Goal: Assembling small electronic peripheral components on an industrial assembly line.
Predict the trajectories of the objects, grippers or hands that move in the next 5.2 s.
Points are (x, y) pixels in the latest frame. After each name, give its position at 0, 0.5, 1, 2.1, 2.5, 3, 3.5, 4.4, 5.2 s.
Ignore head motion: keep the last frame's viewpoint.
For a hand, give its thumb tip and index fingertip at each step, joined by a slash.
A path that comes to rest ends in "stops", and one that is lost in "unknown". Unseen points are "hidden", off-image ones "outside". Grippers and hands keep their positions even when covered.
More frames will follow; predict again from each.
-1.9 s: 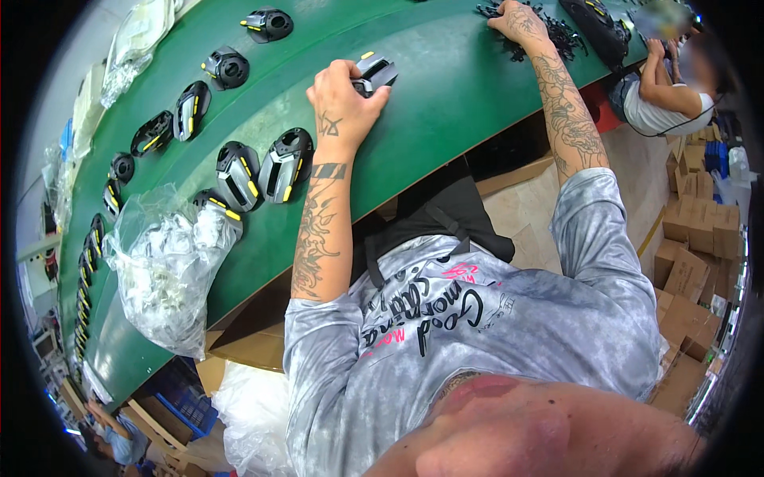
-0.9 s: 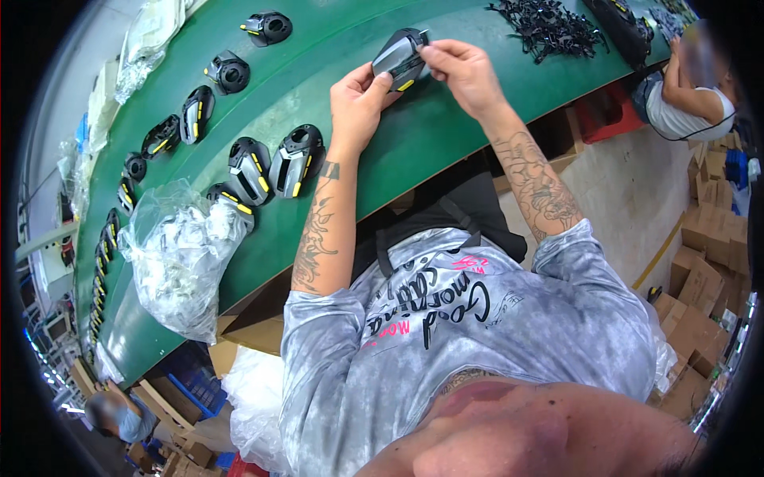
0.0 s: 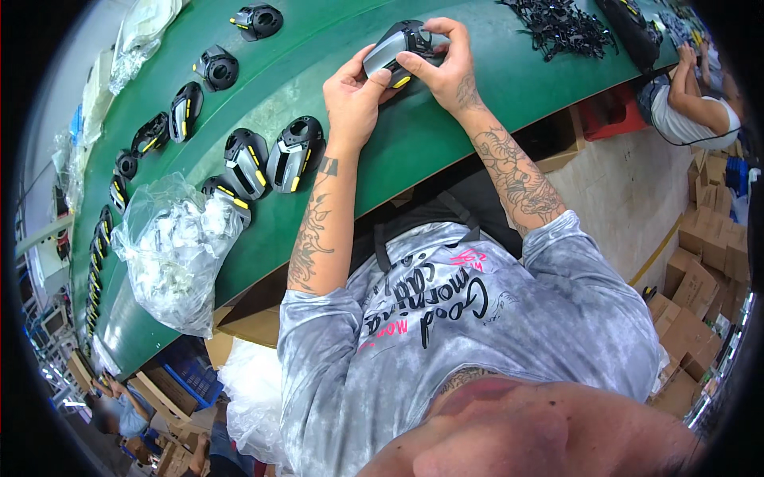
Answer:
black and silver mouse shell: (398, 55) (402, 57) (393, 57) (241, 11) stops
black and silver mouse shell: hidden hidden hidden outside outside (395, 78) (382, 61) (415, 64) (414, 60)
small black plastic insert: hidden hidden hidden hidden hidden hidden (555, 38) (523, 24) (423, 59)
left hand: (389, 67)/(379, 47) (380, 67)/(377, 49) (400, 88)/(378, 46) outside outside (408, 93)/(382, 47) (406, 63)/(367, 38) (407, 79)/(393, 50) (405, 84)/(396, 49)
right hand: (399, 57)/(427, 27) (415, 60)/(420, 24) (413, 57)/(415, 11) (455, 44)/(454, 43) (460, 48)/(459, 48) (475, 28)/(472, 24) (543, 41)/(552, 33) (528, 18)/(516, 22) (428, 60)/(435, 60)

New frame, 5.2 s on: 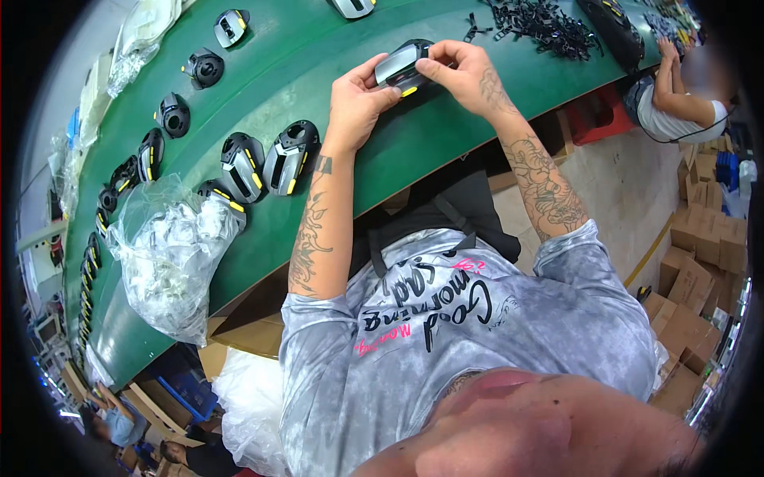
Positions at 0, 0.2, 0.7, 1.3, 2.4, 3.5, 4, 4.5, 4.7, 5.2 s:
black and silver mouse shell: (403, 67) (399, 65) (404, 66) (413, 76) (218, 29) stops
black and silver mouse shell: (353, 6) (353, 6) (353, 6) (353, 6) (310, 6) (388, 67) (400, 71) (397, 67) (402, 71) (405, 78)
small black plastic insert: hidden hidden hidden hidden hidden (445, 35) (400, 74) (397, 71) (401, 75) (403, 83)
left hand: (395, 89)/(386, 56) (394, 86)/(384, 55) (395, 78)/(387, 57) (390, 84)/(391, 64) (334, 9)/(288, 24) (377, 75)/(364, 53) (393, 83)/(386, 51) (385, 74)/(379, 54) (386, 74)/(382, 55) (397, 94)/(387, 58)
right hand: (416, 66)/(423, 65) (414, 59)/(423, 60) (400, 70)/(417, 31) (424, 85)/(425, 49) (444, 43)/(442, 47) (453, 39)/(451, 31) (408, 71)/(415, 69) (399, 66)/(407, 34) (394, 77)/(407, 44) (415, 70)/(412, 51)

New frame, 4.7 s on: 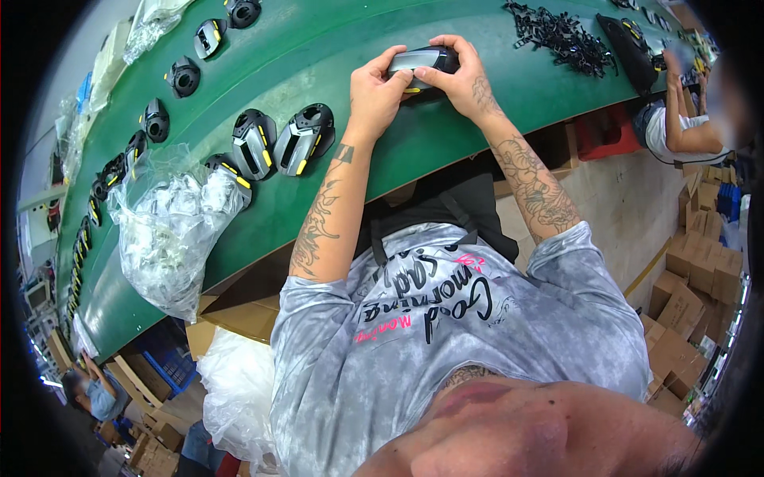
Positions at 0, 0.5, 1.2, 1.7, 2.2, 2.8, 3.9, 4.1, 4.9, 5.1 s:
black and silver mouse shell: (423, 68) (431, 77) (297, 14) (252, 17) stops
black and silver mouse shell: outside outside outside outside (419, 86) (429, 62) (415, 68) (438, 84) (430, 66) (432, 65)
small black plastic insert: hidden hidden hidden hidden hidden (505, 42) (467, 72) (475, 80) (439, 68) (440, 68)
left hand: (408, 69)/(405, 50) (416, 90)/(410, 53) (321, 29)/(282, 32) outside (423, 108)/(401, 70) (436, 89)/(416, 44) (391, 86)/(407, 33) (424, 104)/(447, 56) (423, 82)/(410, 48) (426, 82)/(416, 50)
right hand: (415, 72)/(431, 42) (437, 68)/(436, 49) (465, 72)/(466, 67) (471, 70)/(472, 68) (469, 67)/(471, 66) (507, 46)/(509, 42) (479, 70)/(476, 50) (480, 90)/(477, 72) (454, 70)/(454, 69) (453, 63)/(457, 61)

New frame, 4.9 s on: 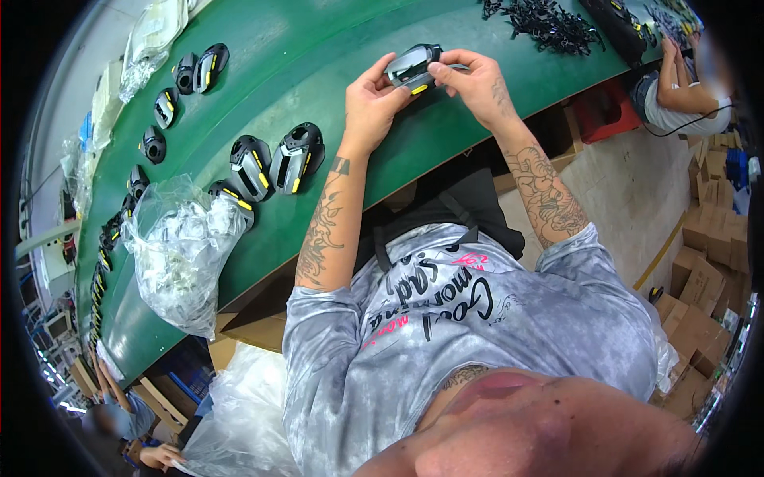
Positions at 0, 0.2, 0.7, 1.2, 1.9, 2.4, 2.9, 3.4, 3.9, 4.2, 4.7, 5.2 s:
black and silver mouse shell: (413, 68) (415, 66) (419, 69) (413, 72) (402, 110) (288, 21) (288, 21) (288, 21) (288, 21) (288, 21) (288, 21) hidden
black and silver mouse shell: outside outside outside outside outside outside outside (464, 63) (457, 60) (453, 61) (496, 93) (418, 124)
bunch of small black plastic inserts: hidden hidden hidden hidden (515, 12) (515, 12) (515, 12) (515, 12) (498, 22) (491, 47) (491, 62) (491, 62)
left hand: (403, 86)/(387, 54) (406, 86)/(394, 55) (407, 80)/(398, 58) (400, 80)/(396, 59) (412, 125)/(397, 92) outside outside (376, 75)/(370, 76) (376, 67)/(377, 72) (370, 65)/(372, 68) (370, 58)/(370, 61) (372, 52)/(373, 54)
right hand: (431, 70)/(432, 69) (429, 63)/(435, 60) (410, 73)/(425, 38) (431, 80)/(432, 46) (500, 47)/(494, 48) (486, 57)/(488, 60) (491, 54)/(491, 58) outside (483, 6)/outside (470, 28)/(483, 12) outside outside

